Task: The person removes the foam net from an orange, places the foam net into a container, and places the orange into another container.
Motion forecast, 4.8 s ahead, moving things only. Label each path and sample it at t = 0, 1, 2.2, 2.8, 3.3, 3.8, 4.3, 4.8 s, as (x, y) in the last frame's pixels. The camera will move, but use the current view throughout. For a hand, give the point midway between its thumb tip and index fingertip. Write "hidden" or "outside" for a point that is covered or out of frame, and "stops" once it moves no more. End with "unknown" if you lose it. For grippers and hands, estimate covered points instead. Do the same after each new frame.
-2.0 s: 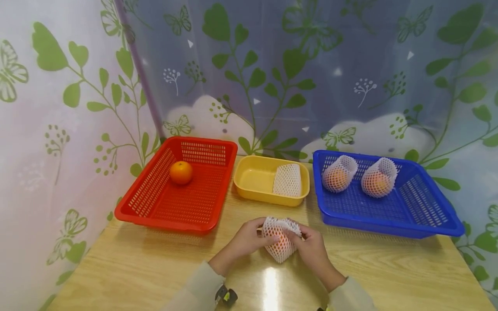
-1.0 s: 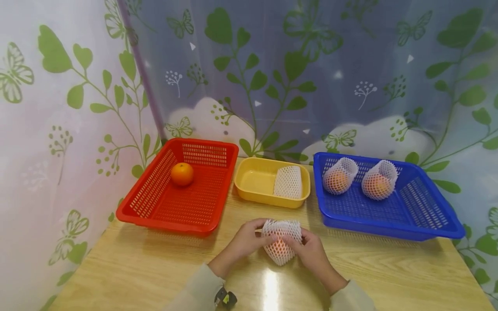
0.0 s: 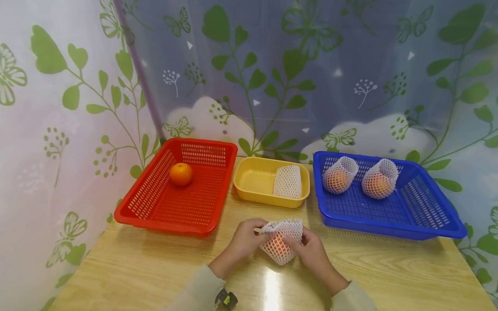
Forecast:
white foam net: (282, 238) (284, 236) (287, 236) (286, 234) (286, 235) (285, 231) (282, 231) (288, 229)

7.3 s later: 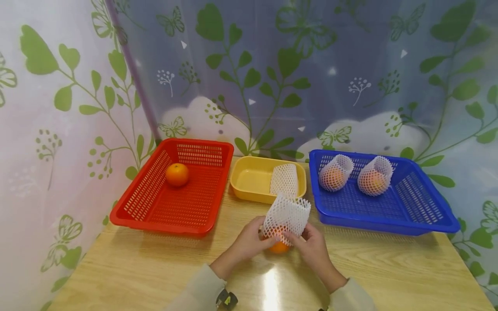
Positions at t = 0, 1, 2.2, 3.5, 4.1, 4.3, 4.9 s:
orange: (279, 242) (277, 240) (277, 240) (275, 244) (274, 253) (272, 255) (245, 267)
white foam net: (286, 218) (278, 182) (272, 172) (276, 178) (275, 176) (276, 175) (275, 179)
left hand: (277, 224) (280, 231) (279, 231) (276, 230) (277, 243) (275, 244) (250, 252)
right hand: (285, 222) (281, 188) (281, 168) (272, 182) (268, 182) (258, 182) (223, 194)

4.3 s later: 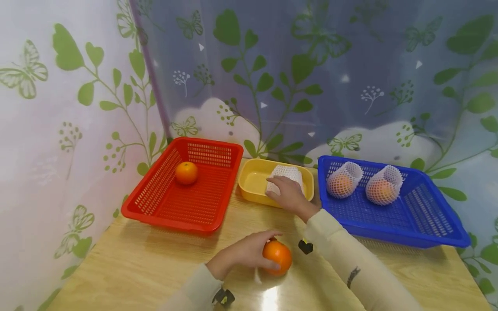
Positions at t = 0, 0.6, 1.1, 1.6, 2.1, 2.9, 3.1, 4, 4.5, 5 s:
orange: (277, 257) (252, 267) (234, 217) (194, 124) (178, 129) (203, 149) (209, 156) (217, 171) (218, 171) (215, 175)
left hand: (281, 247) (257, 253) (235, 207) (188, 123) (176, 129) (208, 146) (214, 154) (223, 168) (224, 168) (224, 161)
right hand: (266, 184) (231, 194) (229, 199) stops

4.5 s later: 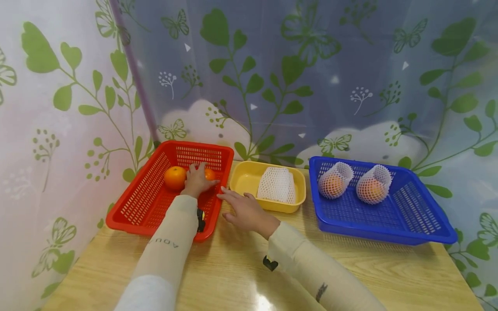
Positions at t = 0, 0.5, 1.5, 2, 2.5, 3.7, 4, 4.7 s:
left hand: (214, 172) (214, 164) (254, 142) (283, 157) (309, 174) (324, 203) stops
right hand: (222, 203) (222, 203) (269, 202) (312, 185) (334, 168) (336, 177) (331, 180) (330, 179)

